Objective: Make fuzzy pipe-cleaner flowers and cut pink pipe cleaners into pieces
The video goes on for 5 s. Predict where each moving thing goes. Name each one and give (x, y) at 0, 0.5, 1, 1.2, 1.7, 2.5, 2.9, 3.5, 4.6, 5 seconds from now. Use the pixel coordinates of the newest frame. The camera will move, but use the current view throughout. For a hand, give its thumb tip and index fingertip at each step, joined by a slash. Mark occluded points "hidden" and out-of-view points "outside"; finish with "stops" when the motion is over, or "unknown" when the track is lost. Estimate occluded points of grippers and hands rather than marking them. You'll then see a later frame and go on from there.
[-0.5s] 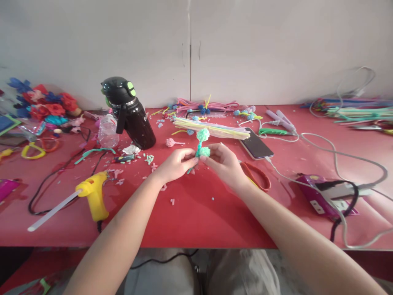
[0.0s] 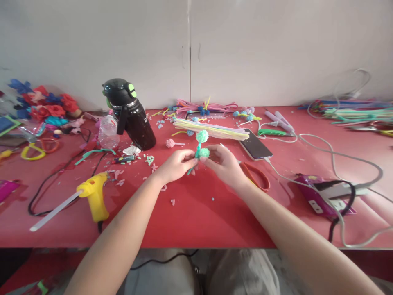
mint-green two-bud pipe-cleaner flower sprig: (201, 148) (189, 141) (183, 135) (191, 124) (191, 121) (157, 136) (167, 129) (197, 131) (197, 136) (204, 144)
long green pipe cleaner: hidden hidden hidden hidden (241, 106) (202, 146) (215, 161) (213, 169) (233, 189) (234, 189)
bundle of pastel pipe cleaners: (211, 129) (205, 131) (203, 128) (202, 128) (196, 130) (192, 135) stops
left hand: (203, 160)/(199, 164) (195, 149)/(192, 153) (193, 143)/(194, 143) (202, 129)/(202, 130) (204, 116)/(200, 124) (165, 127)/(169, 130) (180, 131)/(179, 137) (194, 145)/(189, 143) (200, 150)/(193, 150) (206, 155)/(200, 153)
right hand: (200, 159)/(205, 152) (225, 133)/(221, 133) (220, 126)/(216, 127) (218, 126)/(215, 126) (256, 104)/(258, 111) (221, 148)/(222, 152) (225, 147)/(221, 143) (223, 137)/(222, 143) (199, 157)/(202, 160) (200, 155)/(203, 158)

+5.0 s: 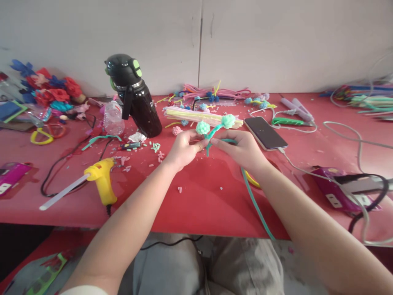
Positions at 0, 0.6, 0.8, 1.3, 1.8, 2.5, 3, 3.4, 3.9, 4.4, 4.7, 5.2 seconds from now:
mint-green two-bud pipe-cleaner flower sprig: (214, 129) (208, 126) (209, 127) (206, 125) (209, 127) (208, 127) (204, 121) (201, 115) (200, 116) (200, 121) (199, 123) (200, 120)
long green pipe cleaner: (245, 177) (243, 162) (243, 161) (246, 158) (248, 173) (246, 174) (207, 139) (227, 163) (228, 163) (234, 162) (230, 166) (235, 163)
lilac pipe-cleaner flower: (228, 143) (228, 143) (222, 145) (227, 128) (220, 132) (217, 135) (210, 130) (211, 126) stops
left hand: (215, 141)/(209, 139) (206, 137)/(202, 134) (209, 137)/(203, 133) (212, 137)/(204, 134) (215, 142)/(210, 135) (215, 145)/(206, 137) (212, 139)/(203, 132) (212, 134)/(202, 128) (214, 134)/(204, 130) (214, 139)/(205, 132) stops
right hand: (210, 140)/(212, 145) (223, 144)/(227, 141) (221, 146)/(226, 145) (229, 129)/(230, 120) (214, 137)/(220, 133) (211, 143)/(219, 134) (211, 142)/(209, 149) (211, 137)/(211, 141) (204, 144)/(206, 146) (208, 143)/(214, 152) (207, 144)/(214, 151) (207, 145)/(210, 149)

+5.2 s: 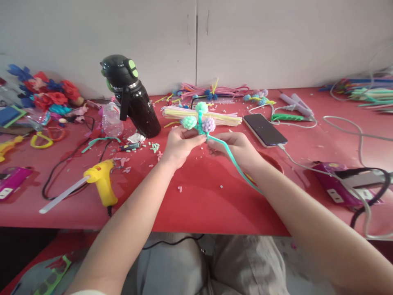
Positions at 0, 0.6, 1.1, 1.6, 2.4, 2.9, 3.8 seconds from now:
mint-green two-bud pipe-cleaner flower sprig: (198, 119) (202, 118) (199, 120) (197, 127) (202, 139) (199, 163) (198, 161)
long green pipe cleaner: (234, 161) (225, 173) (224, 167) (255, 164) (232, 157) (236, 163) (228, 157)
lilac pipe-cleaner flower: (209, 125) (212, 127) (212, 125) (208, 129) (217, 126) (213, 150) (208, 141)
left hand: (210, 137)/(203, 133) (215, 140)/(206, 129) (213, 137)/(209, 139) (208, 137)/(207, 144) (200, 126)/(200, 119) (216, 143)/(214, 153) (218, 145)/(214, 144)
right hand: (206, 143)/(209, 148) (207, 140)/(213, 146) (210, 139)/(215, 144) (213, 142)/(215, 147) (221, 139)/(227, 144) (222, 162)/(226, 160) (217, 152)/(220, 151)

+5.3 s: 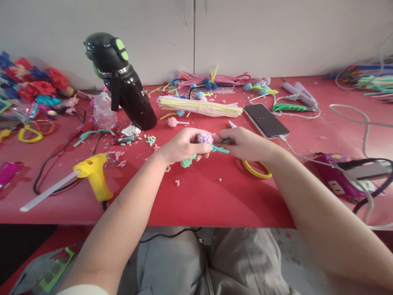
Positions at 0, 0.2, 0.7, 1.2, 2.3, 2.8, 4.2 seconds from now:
mint-green two-bud pipe-cleaner flower sprig: (189, 159) (184, 160) (188, 154) (191, 147) (188, 159) (189, 145) (193, 156)
long green pipe cleaner: (220, 149) (219, 147) (212, 139) (212, 120) (211, 135) (213, 122) (210, 135)
lilac pipe-cleaner flower: (204, 139) (203, 138) (200, 134) (192, 118) (200, 130) (191, 118) (201, 128)
left hand: (216, 150)/(218, 145) (211, 149)/(212, 147) (207, 144)/(204, 145) (205, 123)/(205, 123) (209, 140)/(203, 142) (204, 123)/(207, 118) (217, 126)/(206, 139)
right hand: (215, 149)/(216, 151) (215, 144)/(216, 148) (207, 136)/(214, 142) (214, 131)/(206, 136) (215, 137)/(213, 144) (213, 132)/(206, 138) (210, 131)/(214, 139)

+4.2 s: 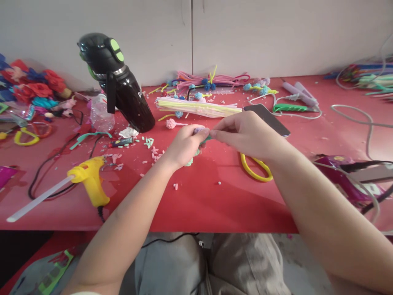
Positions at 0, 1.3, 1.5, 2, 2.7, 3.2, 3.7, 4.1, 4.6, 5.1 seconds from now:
mint-green two-bud pipe-cleaner flower sprig: (191, 159) (186, 151) (188, 147) (189, 149) (188, 152) (188, 154) (188, 149) (187, 145) (190, 167) (188, 146)
long green pipe cleaner: (209, 138) (206, 134) (223, 175) (298, 148) (296, 93) (296, 107) (284, 109) (274, 126) (250, 106) (261, 126)
lilac pipe-cleaner flower: (200, 130) (190, 126) (192, 124) (195, 128) (191, 129) (192, 131) (194, 133) (184, 121) (202, 148) (186, 121)
left hand: (216, 129)/(204, 142) (201, 125)/(199, 134) (203, 127)/(201, 131) (204, 131)/(205, 134) (209, 138)/(202, 136) (203, 140)/(201, 136) (199, 139)/(203, 133) (201, 124)/(195, 123) (207, 159)/(209, 153) (203, 126)/(197, 124)
right hand: (209, 134)/(213, 142) (211, 140)/(216, 148) (208, 140)/(214, 145) (210, 142)/(205, 134) (208, 137)/(212, 143) (209, 138)/(208, 138) (212, 124)/(220, 138) (203, 134)/(208, 143) (206, 142)/(221, 149) (205, 134)/(218, 144)

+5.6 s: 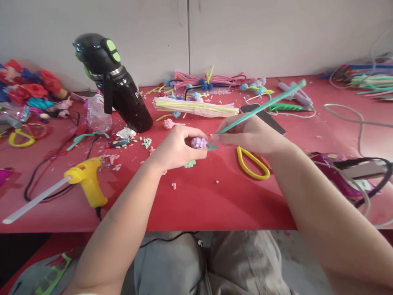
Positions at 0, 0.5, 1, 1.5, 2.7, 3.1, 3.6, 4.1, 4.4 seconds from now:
mint-green two-bud pipe-cleaner flower sprig: (190, 163) (188, 146) (186, 146) (184, 145) (191, 155) (191, 147) (190, 163) (186, 146) (184, 155)
long green pipe cleaner: (258, 110) (253, 129) (250, 113) (242, 127) (236, 109) (244, 123) (233, 121) (230, 127) (224, 131)
lilac pipe-cleaner flower: (198, 143) (184, 121) (200, 141) (182, 123) (193, 134) (186, 122) (198, 143) (182, 121) (188, 131)
left hand: (206, 153)/(207, 147) (202, 125)/(197, 123) (204, 149)/(208, 143) (198, 128)/(195, 125) (202, 141)/(203, 137) (202, 126)/(196, 124) (204, 151)/(205, 147) (199, 124)/(193, 121) (204, 141)/(201, 136)
right hand: (210, 140)/(221, 143) (207, 133)/(217, 142) (213, 132)/(218, 139) (208, 133)/(212, 139) (207, 133)/(214, 142) (213, 126)/(210, 128) (208, 135)/(213, 137) (209, 129)/(210, 130) (207, 139)/(211, 140)

